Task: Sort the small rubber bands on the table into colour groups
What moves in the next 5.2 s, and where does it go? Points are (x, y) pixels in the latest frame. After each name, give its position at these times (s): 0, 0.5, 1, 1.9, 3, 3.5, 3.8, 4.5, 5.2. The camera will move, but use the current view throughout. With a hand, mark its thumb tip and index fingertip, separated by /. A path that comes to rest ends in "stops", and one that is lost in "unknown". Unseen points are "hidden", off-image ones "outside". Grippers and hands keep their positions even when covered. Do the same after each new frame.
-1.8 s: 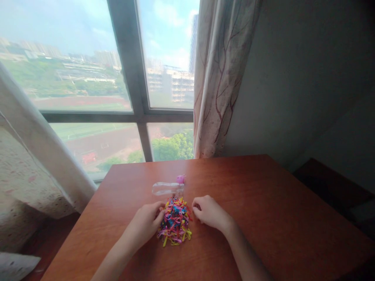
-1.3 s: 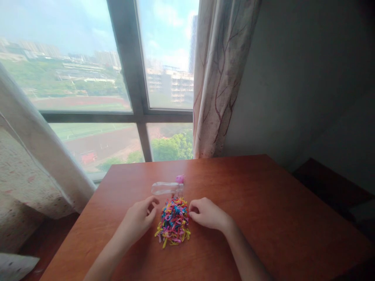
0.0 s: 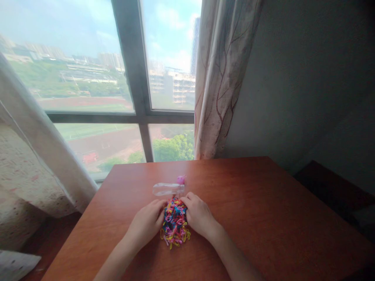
yellow rubber band: hidden hidden hidden hidden hidden (187, 216) (189, 211) (203, 196) (201, 195)
left hand: (165, 211)/(170, 208) (161, 205)/(161, 210) (162, 203)/(163, 207) (165, 207)/(163, 209) (167, 220)/(164, 225) (170, 240)/(167, 235) (168, 230)/(168, 233) (165, 212)/(160, 220) (163, 212)/(159, 219)
right hand: (189, 210)/(179, 205) (197, 212)/(194, 213) (194, 212)/(192, 214) (194, 209)/(190, 208) (188, 217)/(188, 221) (189, 214)/(189, 217) (193, 210)/(194, 214) (208, 198)/(209, 200) (205, 196)/(204, 198)

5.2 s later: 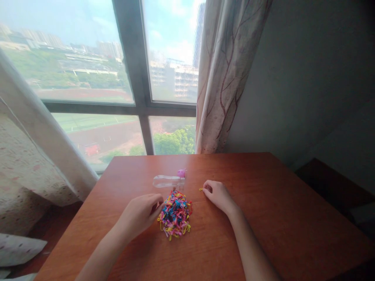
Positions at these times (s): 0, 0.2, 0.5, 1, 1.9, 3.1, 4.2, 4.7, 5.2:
red rubber band: hidden hidden hidden (190, 204) (206, 203) hidden hidden (206, 204) (206, 204)
black rubber band: hidden hidden hidden hidden hidden hidden (188, 201) (205, 190) (214, 188)
left hand: (163, 205)/(158, 211) (162, 204)/(158, 211) (162, 206)/(160, 212) (162, 206)/(160, 212) (162, 206)/(159, 212) (173, 228)/(172, 226) (166, 212)/(167, 212) (166, 210)/(168, 207) (165, 209)/(165, 209)
right hand: (205, 190)/(204, 192) (205, 190)/(205, 190) (198, 200)/(198, 202) (196, 207)/(194, 210) (211, 204)/(208, 206) (187, 222)/(184, 220) (192, 203)/(187, 204) (206, 190)/(204, 190) (217, 188)/(214, 189)

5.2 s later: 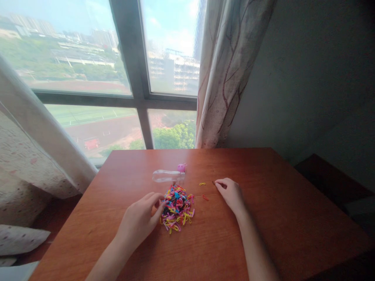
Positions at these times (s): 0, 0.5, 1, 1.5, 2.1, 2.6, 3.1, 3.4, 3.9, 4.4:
pink rubber band: hidden hidden hidden hidden (192, 210) (191, 211) (219, 194) stops
left hand: (164, 204)/(165, 204) (164, 203)/(164, 204) (165, 205)/(168, 204) (168, 212)/(169, 210) (171, 222)/(171, 227) (175, 220)/(175, 220) (170, 214)/(172, 216) (162, 210)/(166, 210) (161, 207)/(164, 198) (164, 211)/(167, 211)
right hand: (217, 183)/(214, 184) (219, 184)/(216, 183) (219, 184)/(216, 185) (206, 189)/(205, 191) (198, 212)/(193, 211) (196, 211)/(193, 214) (221, 193)/(222, 197) (219, 194)/(221, 198) (217, 194)/(216, 195) (190, 203)/(186, 198)

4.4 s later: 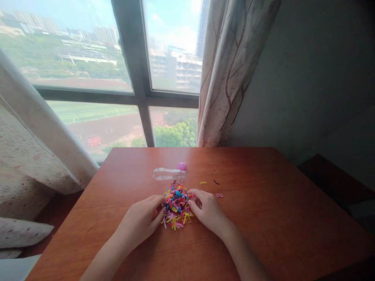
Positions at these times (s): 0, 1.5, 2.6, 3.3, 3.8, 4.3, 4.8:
left hand: (163, 210)/(167, 209) (165, 206)/(172, 201) (170, 207)/(175, 206) (164, 201)/(167, 195) stops
right hand: (190, 202)/(186, 196) (231, 184)/(230, 187) (194, 198)/(192, 203) (228, 183)/(224, 184) (226, 176)/(221, 171) (221, 177)/(217, 178) (219, 181)/(216, 182)

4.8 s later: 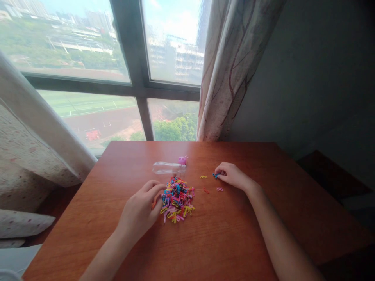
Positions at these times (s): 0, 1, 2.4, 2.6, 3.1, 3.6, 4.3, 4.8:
small bunch of blue rubber bands: (216, 176) (179, 190) hidden hidden hidden hidden hidden hidden
blue rubber band: hidden hidden hidden hidden hidden (183, 194) (202, 183) (231, 180)
left hand: (161, 195)/(168, 191) (169, 199)/(174, 190) (158, 196)/(162, 190) (161, 205)/(166, 196) (164, 201)/(170, 198) (171, 199)/(175, 192) (172, 198)/(175, 196) (168, 196)/(170, 191)
right hand: (219, 175)/(215, 177) (195, 182)/(190, 180) (217, 180)/(214, 180) (199, 194)/(195, 193) (187, 192)/(184, 192) (185, 195)/(185, 195) (204, 183)/(203, 186) (235, 182)/(234, 184)

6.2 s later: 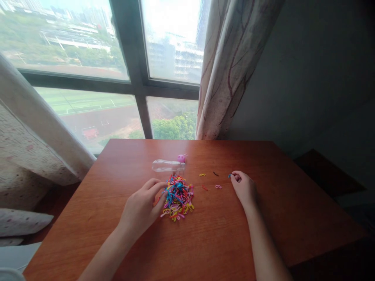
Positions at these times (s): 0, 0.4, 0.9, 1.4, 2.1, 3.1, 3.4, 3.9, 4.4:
blue rubber band: (230, 176) (230, 176) (231, 176) (231, 181) (231, 184) stops
yellow rubber band: hidden hidden hidden hidden hidden (175, 211) (174, 212) (173, 216) (204, 176)
light pink rubber band: hidden hidden hidden hidden hidden hidden (177, 216) (174, 229) (174, 229)
left hand: (166, 193)/(168, 189) (165, 193)/(168, 188) (166, 195)/(169, 190) (165, 193)/(167, 190) (165, 194)/(167, 191) (169, 215)/(176, 216) (167, 213)/(174, 214) (170, 211)/(174, 211) (201, 185)/(203, 189)
right hand: (232, 175)/(231, 175) (232, 177)/(231, 178) (230, 177)/(228, 175) (234, 180)/(232, 182) (234, 180)/(232, 180) (189, 206)/(189, 207) (191, 205)/(190, 207) (193, 205)/(190, 207) (199, 208)/(193, 209)

